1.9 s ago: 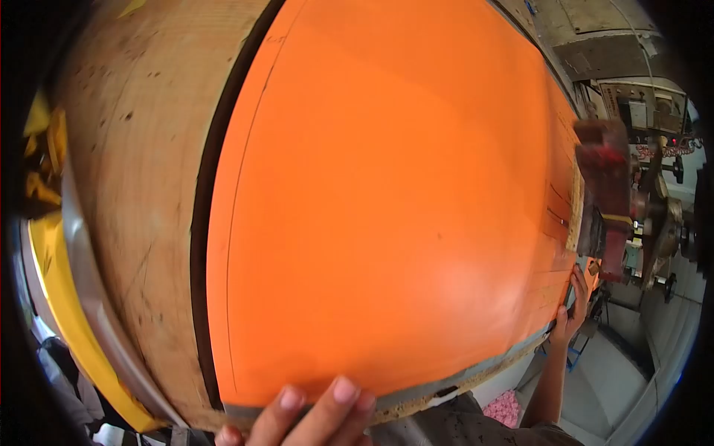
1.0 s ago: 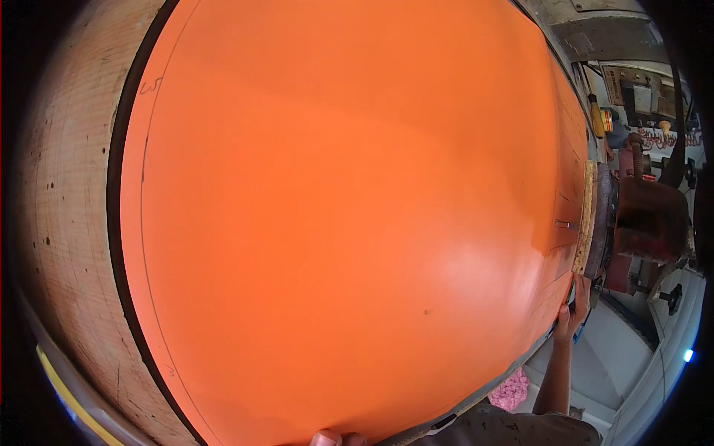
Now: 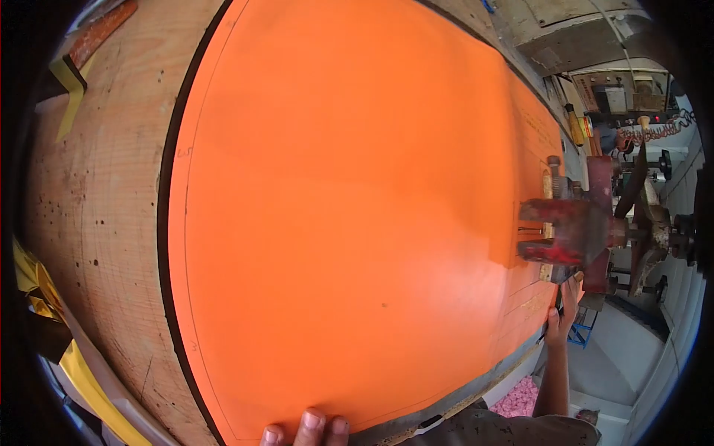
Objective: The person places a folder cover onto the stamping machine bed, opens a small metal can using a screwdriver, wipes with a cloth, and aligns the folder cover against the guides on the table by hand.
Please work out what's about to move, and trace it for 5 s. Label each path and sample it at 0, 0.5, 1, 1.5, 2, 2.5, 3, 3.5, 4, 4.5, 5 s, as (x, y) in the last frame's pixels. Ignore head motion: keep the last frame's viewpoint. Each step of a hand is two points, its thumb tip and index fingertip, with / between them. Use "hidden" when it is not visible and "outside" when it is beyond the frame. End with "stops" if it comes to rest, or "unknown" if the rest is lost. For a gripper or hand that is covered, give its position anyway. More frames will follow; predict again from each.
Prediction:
orange folder cover: (480, 212) (475, 200) (490, 215) (483, 211) (512, 255) (549, 284) (550, 290) (554, 299) (554, 325) (554, 327) (541, 312)
left hand: outside/(334, 415) outside/(332, 411) outside/(342, 417) outside/(335, 418) outside/(311, 410) outside/(334, 418) outside/(331, 418) outside/(340, 427) (484, 409)/(507, 389) (487, 400)/(498, 382) (532, 340)/(546, 311)
right hand: (552, 308)/(561, 279) (551, 307)/(561, 277) (555, 313)/(568, 289) (552, 315)/(566, 284) (555, 306)/(569, 279) (554, 315)/(567, 286) (552, 313)/(565, 287) (553, 311)/(566, 286) (560, 306)/(569, 287) (549, 320)/(561, 304) (548, 313)/(564, 283)

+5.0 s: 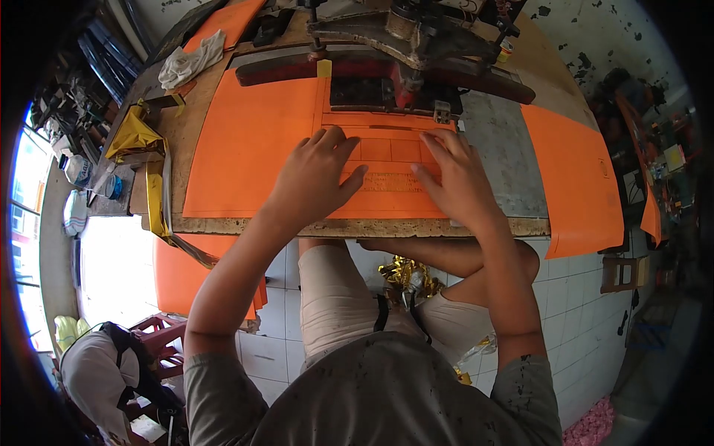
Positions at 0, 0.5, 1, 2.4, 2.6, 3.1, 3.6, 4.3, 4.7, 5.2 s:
orange folder cover: (318, 128) (318, 125) (320, 124) (320, 119) (320, 122) (327, 115) (323, 113) (332, 135) (365, 132) (374, 129)
left hand: (360, 170)/(353, 140) (368, 159)/(355, 126) (369, 159)/(357, 125) (270, 202)/(271, 167) (265, 203)/(265, 167) (270, 191)/(272, 152) (257, 188)/(258, 153) (228, 201)/(224, 189) (232, 195)/(232, 181) (237, 190)/(232, 171)
right hand: (417, 169)/(426, 141) (404, 163)/(420, 133) (404, 163)/(422, 130) (463, 206)/(463, 168) (462, 203)/(460, 166) (459, 192)/(462, 158) (460, 192)/(463, 157) (459, 189)/(474, 161) (484, 204)/(495, 173) (497, 211)/(502, 178)

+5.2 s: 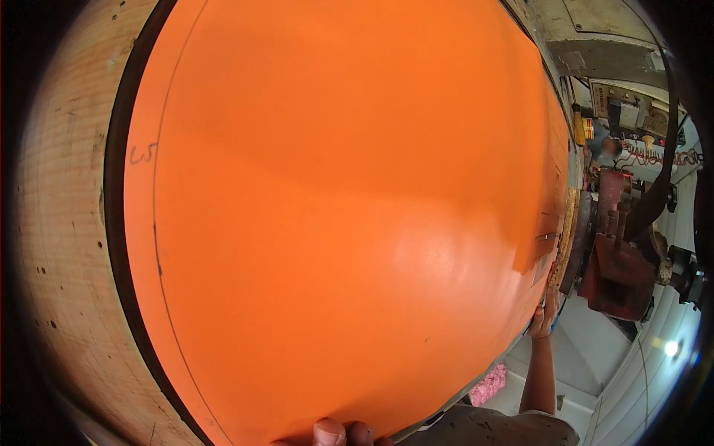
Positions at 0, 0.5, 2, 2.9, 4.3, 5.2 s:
orange folder cover: (496, 212) (496, 218) (578, 314) (582, 311) (578, 320) (578, 319)
left hand: (377, 422)/(363, 408) (395, 442)/(349, 418) (381, 430)/(387, 421) (389, 429)/(389, 428) (513, 362)/(535, 348) (522, 336)/(538, 316)
right hand: (539, 310)/(552, 282) (537, 306)/(546, 279) (537, 313)/(558, 291) (536, 315)/(559, 292) (537, 317)/(547, 308) (538, 316)/(549, 308)

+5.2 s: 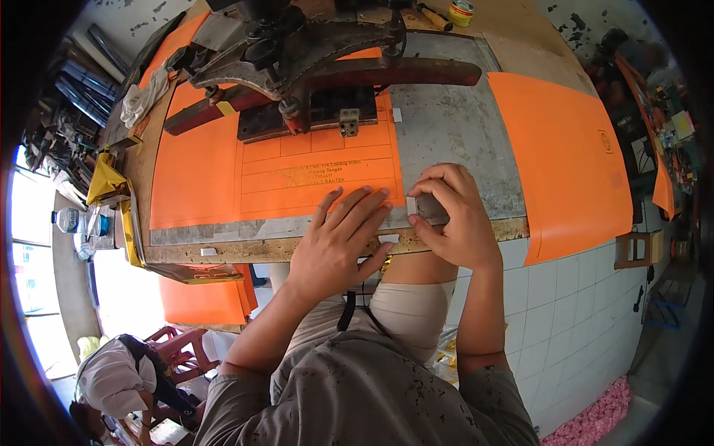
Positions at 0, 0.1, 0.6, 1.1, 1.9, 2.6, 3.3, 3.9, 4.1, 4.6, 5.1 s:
right hand: (417, 218)/(420, 197) (417, 216)/(420, 197) (418, 209)/(420, 196) (416, 209)/(421, 199) (422, 219)/(426, 213) (413, 198)/(419, 194) (412, 196)/(418, 190) (411, 199)/(416, 189) (412, 201)/(415, 189) (409, 205)/(414, 194) (411, 207)/(409, 186)

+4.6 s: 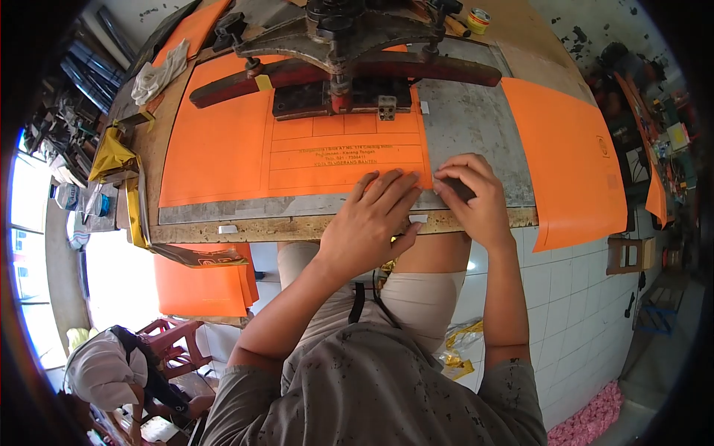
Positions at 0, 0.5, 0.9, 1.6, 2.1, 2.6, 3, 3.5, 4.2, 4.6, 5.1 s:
small white guide tab: (418, 219) (418, 219) (414, 215) (409, 206) (411, 211) (421, 215) (437, 199) (403, 191) (394, 184) (393, 179) (392, 176)
left hand: (415, 225)/(415, 189) (414, 226)/(415, 188) (408, 235)/(413, 186) (398, 234)/(399, 194) (399, 233)/(399, 194) (399, 233)/(400, 195) (401, 230)/(400, 192) (393, 227)/(394, 187) (382, 212)/(382, 182) (377, 210)/(382, 195) (377, 211)/(382, 195)
right hand: (437, 188)/(442, 178) (438, 190)/(438, 170) (427, 237)/(414, 219) (427, 231)/(423, 218) (422, 230)/(421, 213) (429, 225)/(426, 214) (441, 212)/(440, 200) (420, 223)/(408, 196) (405, 206)/(408, 188) (403, 204)/(418, 196) (403, 205)/(415, 194)

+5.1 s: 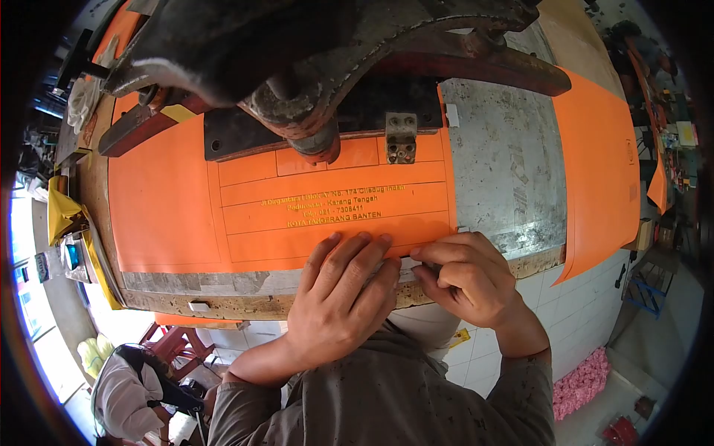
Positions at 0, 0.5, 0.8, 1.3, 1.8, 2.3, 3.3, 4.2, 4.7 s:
orange folder cover: (221, 167) (220, 167) (217, 168) (215, 169) (233, 177) (227, 169) (188, 175) stops
small white guide tab: (408, 263) (409, 264) (405, 264) (418, 270) (414, 260) (409, 262) (392, 275) stops
left hand: (382, 279)/(389, 266) (384, 287)/(389, 261) (385, 289)/(387, 265) (381, 288)/(396, 270) (382, 293)/(392, 271) (383, 291)/(393, 269) (201, 320)/(196, 301) (207, 309)/(198, 297) (206, 305)/(196, 300)
right hand: (417, 275)/(438, 277) (421, 278)/(440, 285) (427, 286)/(435, 289) (431, 274)/(443, 269) (428, 271)/(443, 261) (423, 286)/(430, 283) (232, 317)/(216, 307) (240, 317)/(221, 301) (243, 319)/(222, 305)

